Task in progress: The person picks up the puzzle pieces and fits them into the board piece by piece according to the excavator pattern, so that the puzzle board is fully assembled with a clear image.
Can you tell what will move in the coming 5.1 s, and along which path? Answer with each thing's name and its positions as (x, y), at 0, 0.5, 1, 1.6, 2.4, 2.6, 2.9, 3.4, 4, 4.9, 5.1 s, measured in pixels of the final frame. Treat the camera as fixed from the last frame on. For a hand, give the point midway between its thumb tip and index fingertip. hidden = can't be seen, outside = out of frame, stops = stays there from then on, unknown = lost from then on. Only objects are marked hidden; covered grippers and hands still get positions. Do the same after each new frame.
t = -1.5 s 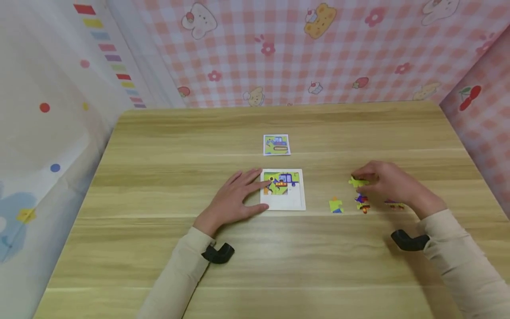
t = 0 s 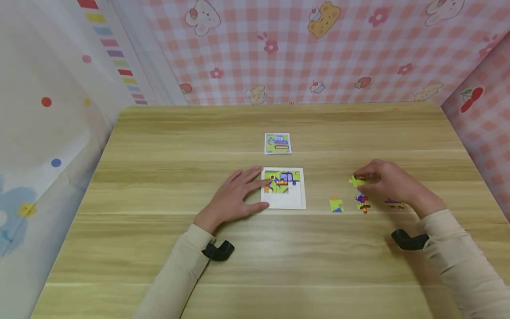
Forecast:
right hand: (350, 180) (350, 180) (356, 174) (381, 171) (390, 180) (389, 182) (384, 184) (356, 181) (357, 191) (336, 200) (336, 200)

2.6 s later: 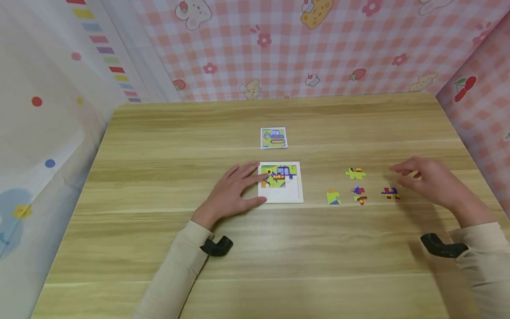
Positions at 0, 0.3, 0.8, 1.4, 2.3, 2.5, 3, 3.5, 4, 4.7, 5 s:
green and blue corner puzzle piece: (333, 198) (333, 198) (333, 198) (333, 198) (333, 197) (332, 197) (332, 195) (332, 195) (332, 195) (316, 190) (283, 184)
right hand: (385, 174) (380, 176) (352, 174) (353, 184) (332, 193) (333, 193) (327, 194) (327, 194) (327, 194) (312, 186) (283, 179)

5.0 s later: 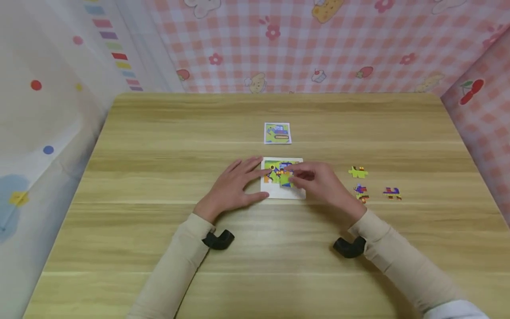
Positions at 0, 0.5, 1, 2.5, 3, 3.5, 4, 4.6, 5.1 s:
green and blue corner puzzle piece: (286, 181) (271, 187) stops
right hand: (286, 176) (270, 181) (268, 182) (286, 178) (345, 177) (360, 188) (362, 188) (356, 192) (379, 177)

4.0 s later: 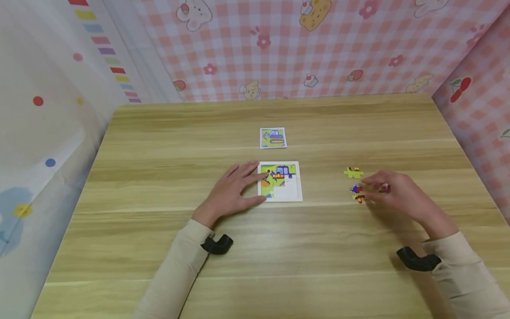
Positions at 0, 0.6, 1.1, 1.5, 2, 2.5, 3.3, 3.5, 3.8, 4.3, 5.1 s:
purple and red puzzle piece with striped band: (385, 188) (385, 188) (385, 188) (385, 188) (388, 190) (388, 189) (385, 184) (369, 177) (333, 176) (317, 176) (310, 180)
right hand: (357, 188) (351, 192) (373, 176) (384, 181) (377, 190) (377, 191) (373, 184) (359, 177) (328, 174) (316, 175) (310, 179)

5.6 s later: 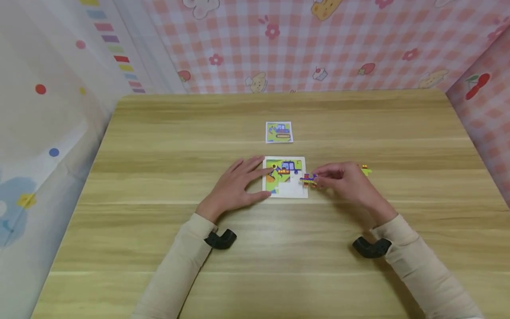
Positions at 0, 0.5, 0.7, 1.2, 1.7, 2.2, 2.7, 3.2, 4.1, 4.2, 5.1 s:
purple and red puzzle piece with striped band: (309, 180) (308, 180) (307, 181) (300, 183) (298, 185) (325, 177) (338, 177) stops
right hand: (311, 178) (311, 179) (310, 180) (302, 180) (302, 180) (325, 173) (337, 173) (349, 174) (356, 174) (356, 172) (352, 169)

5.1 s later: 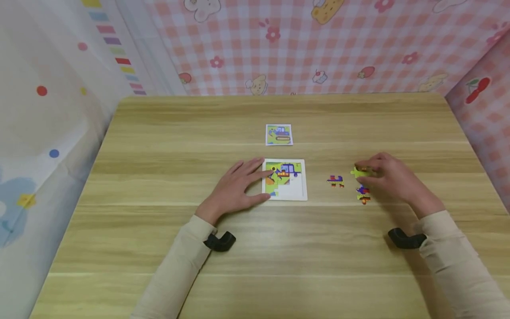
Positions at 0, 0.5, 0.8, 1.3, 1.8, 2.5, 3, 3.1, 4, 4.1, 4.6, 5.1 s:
lime green puzzle piece with excavator track edge: (360, 172) (361, 172) (360, 171) (360, 171) (358, 169) (345, 167) (311, 177) (304, 181) (296, 186) (295, 185) (291, 186) (287, 188)
right hand: (351, 171) (350, 173) (351, 172) (349, 172) (348, 169) (336, 166) (306, 174) (300, 177) (291, 183) (290, 184) (289, 185) (285, 187)

